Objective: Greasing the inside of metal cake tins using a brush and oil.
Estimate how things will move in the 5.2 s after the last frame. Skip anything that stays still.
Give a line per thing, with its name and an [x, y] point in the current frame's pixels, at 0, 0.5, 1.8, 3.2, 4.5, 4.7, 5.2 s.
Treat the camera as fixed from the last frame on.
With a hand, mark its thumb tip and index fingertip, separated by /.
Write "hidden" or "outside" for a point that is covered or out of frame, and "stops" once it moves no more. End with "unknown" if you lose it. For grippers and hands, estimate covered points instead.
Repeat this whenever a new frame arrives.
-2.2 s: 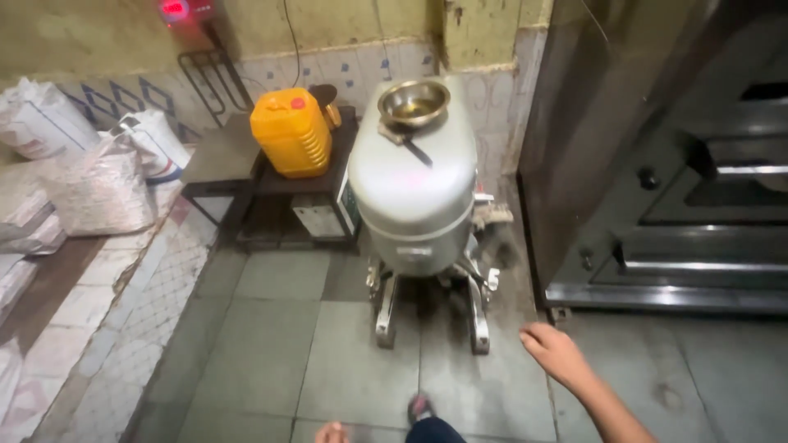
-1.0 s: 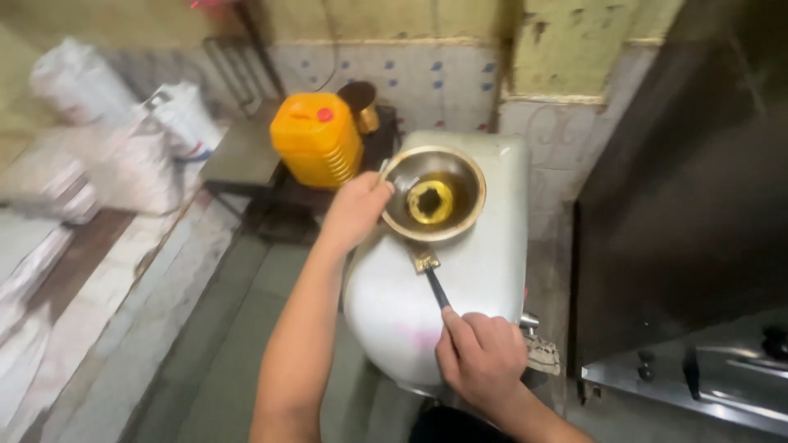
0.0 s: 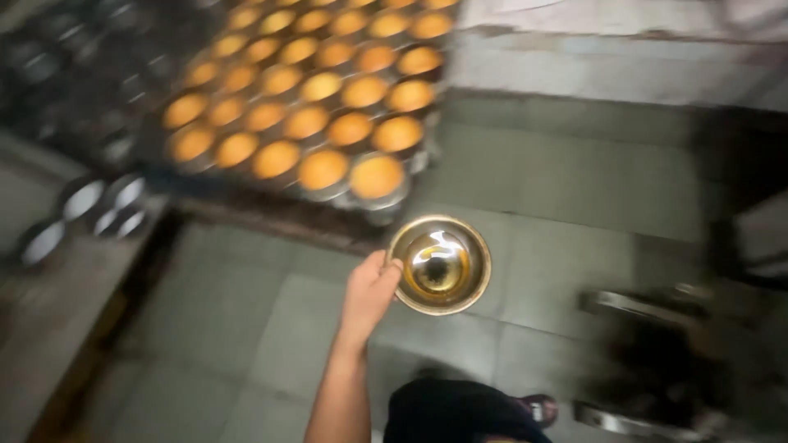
steel bowl of oil: [437, 265] [223, 293] [203, 188] [206, 123] stops
black-handled pastry brush: hidden hidden [296, 250] [291, 228] [302, 221] [306, 226] [325, 207]
small paper-lined metal cake tin: hidden hidden hidden hidden [156, 170] [150, 157] [99, 37]
left hand: [396, 261]/[401, 262] [199, 311]/[209, 305] [202, 202]/[209, 206] [211, 121]/[210, 110] [152, 146]/[180, 157] [143, 136]/[178, 149] [89, 39]/[107, 24]

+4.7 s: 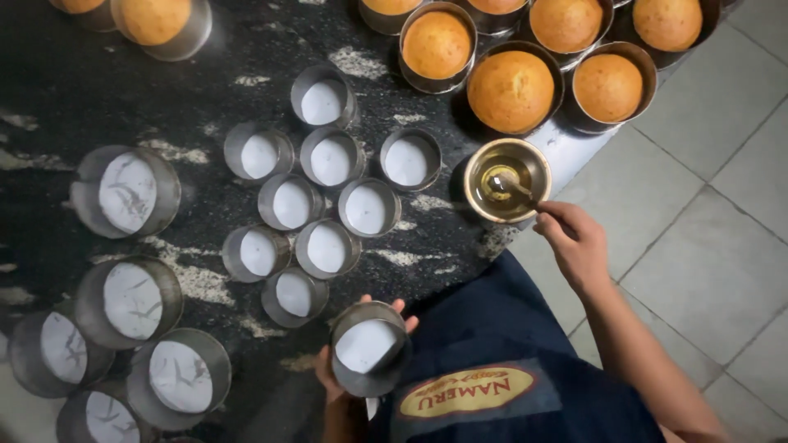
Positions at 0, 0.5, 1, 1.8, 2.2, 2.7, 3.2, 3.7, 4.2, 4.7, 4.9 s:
black-handled pastry brush: [527, 196] [527, 162] [515, 161] [519, 181] [515, 186] [515, 194] [513, 190] [463, 219] [430, 238] [417, 247] [428, 238]
small paper-lined metal cake tin: [371, 348] [31, 317] outside [370, 272] [345, 311] [353, 317] [340, 245] [387, 230] [395, 242] [407, 245] [402, 254]
left hand: [320, 344]/[364, 296] [24, 341]/[21, 256] [12, 390]/outside [305, 286]/[350, 222] [301, 333]/[341, 275] [328, 284]/[350, 238] [281, 272]/[312, 193] [375, 240]/[362, 183] [376, 241]/[370, 194] [359, 239]/[374, 207] [372, 253]/[373, 202]
right hand: [541, 218]/[539, 207] [540, 183]/[536, 169] [519, 176]/[525, 154] [530, 194]/[527, 182] [530, 203]/[527, 191] [525, 206]/[521, 196] [528, 210]/[527, 197] [499, 231]/[488, 221] [444, 252]/[440, 242] [443, 273]/[424, 262] [439, 243]/[454, 242]

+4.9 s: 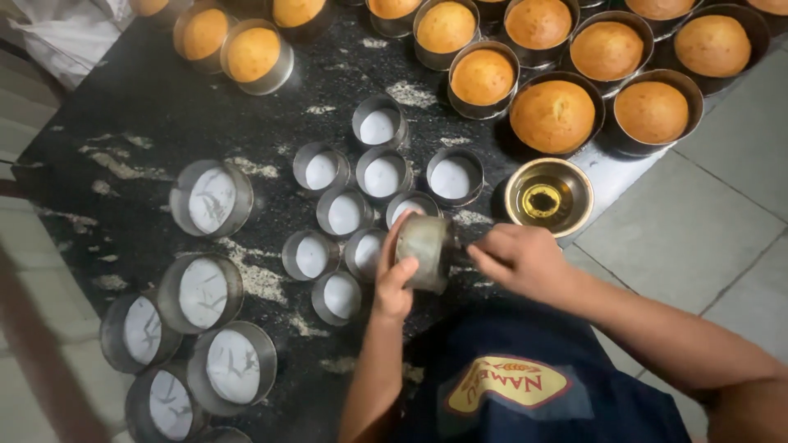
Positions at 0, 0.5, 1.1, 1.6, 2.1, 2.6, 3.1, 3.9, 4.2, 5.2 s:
black-handled pastry brush: [462, 250] [460, 237] [538, 211] [558, 204] [576, 201] [560, 211] [472, 265] [444, 255] [457, 242] [487, 237]
small paper-lined metal cake tin: [424, 252] [413, 256] [337, 331] [295, 307] stops
small paper-lined metal cake tin: [339, 297] [339, 297] [339, 297] [339, 297] [360, 317] [414, 311] [432, 242] [441, 249] [441, 250] [402, 297]
left hand: [405, 259]/[411, 212] [395, 275]/[405, 218] [320, 354]/[337, 338] [321, 305]/[337, 317] [332, 340]/[330, 335] [353, 307]/[409, 283] [411, 249]/[416, 214] [401, 248]/[416, 217] [406, 249]/[415, 215] [370, 303]/[383, 284]
right hand: [473, 255]/[489, 256] [495, 216]/[467, 233] [574, 208]/[556, 211] [573, 218]/[569, 211] [590, 222]/[586, 213] [576, 230]/[575, 219] [501, 260]/[491, 258] [466, 283]/[453, 264] [472, 272]/[466, 253] [521, 214]/[506, 228]

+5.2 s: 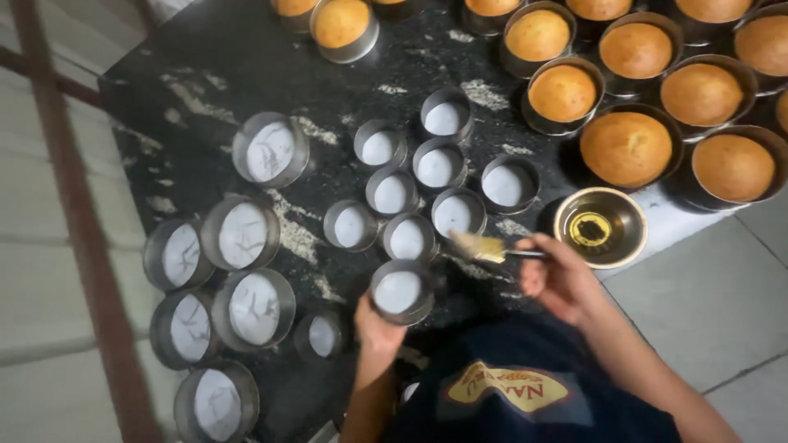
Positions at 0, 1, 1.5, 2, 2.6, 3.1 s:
black-handled pastry brush: [502, 252] [572, 226] [581, 227] [573, 231] [452, 257] [461, 263]
small paper-lined metal cake tin: [401, 292] [327, 251] stops
small paper-lined metal cake tin: [350, 225] [277, 197] [367, 303] [390, 285] [427, 248] [426, 248]
left hand: [372, 286]/[388, 271] [262, 232]/[263, 230] [330, 298]/[361, 277] [353, 270]/[414, 249] [411, 242]/[423, 215] [420, 265]/[428, 216]
right hand: [543, 238]/[524, 249] [579, 237]/[578, 234] [581, 248]/[581, 241] [588, 252]/[586, 243] [463, 287]/[454, 264] [477, 263]/[464, 269]

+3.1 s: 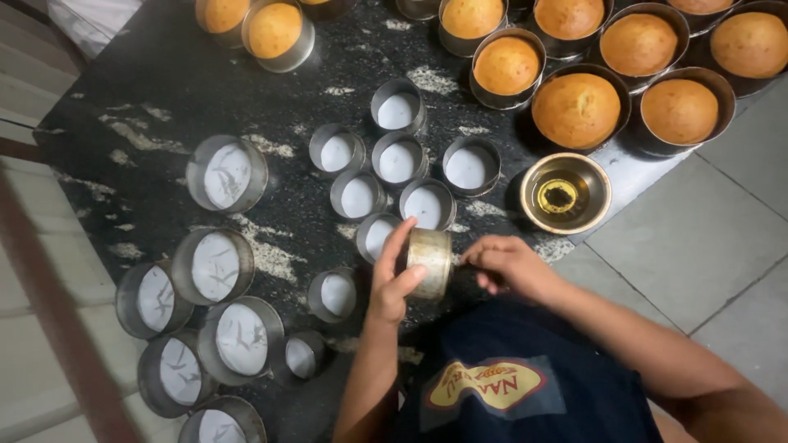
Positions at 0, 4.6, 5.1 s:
small paper-lined metal cake tin: [426, 263] [249, 213] [249, 213]
small paper-lined metal cake tin: [378, 237] [420, 289] [410, 289]
left hand: [419, 273]/[418, 220] [383, 265]/[417, 248] [372, 268]/[419, 242]

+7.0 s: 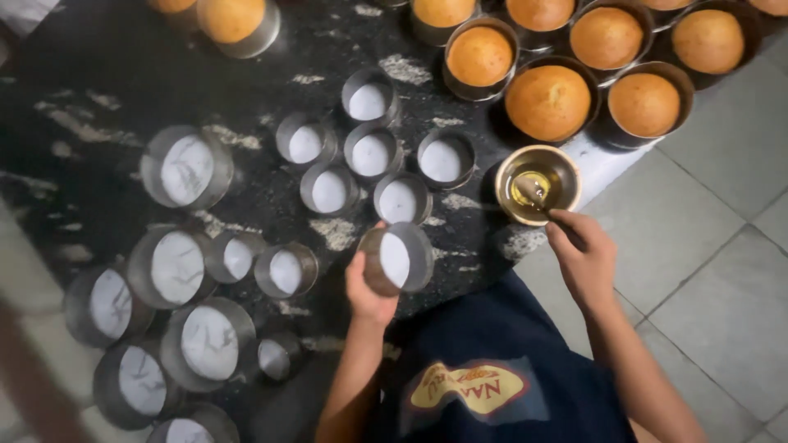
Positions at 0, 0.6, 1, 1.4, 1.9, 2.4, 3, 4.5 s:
black-handled pastry brush: [543, 207] [441, 263] [420, 260] [435, 255] [425, 283] [448, 245] [552, 202] [520, 211]
small paper-lined metal cake tin: [398, 258] [404, 260] [399, 262] [406, 268] [408, 262] [377, 269] [324, 278] [344, 277]
small paper-lined metal cake tin: [401, 201] [401, 201] [401, 201] [401, 201] [401, 201] [401, 201] [401, 201] [419, 250]
left hand: [356, 253]/[380, 227] [388, 255]/[389, 220] [366, 250]/[387, 227] [390, 273]/[393, 227] [364, 256]/[393, 224] [341, 264]/[361, 242] [355, 240]/[352, 238] [388, 236]/[414, 215]
right hand: [550, 228]/[554, 214] [447, 278]/[444, 266] [446, 292]/[428, 276] [439, 250]/[444, 275] [445, 284]/[429, 284] [464, 251]/[456, 248] [565, 212]/[563, 206] [562, 225]/[550, 217]

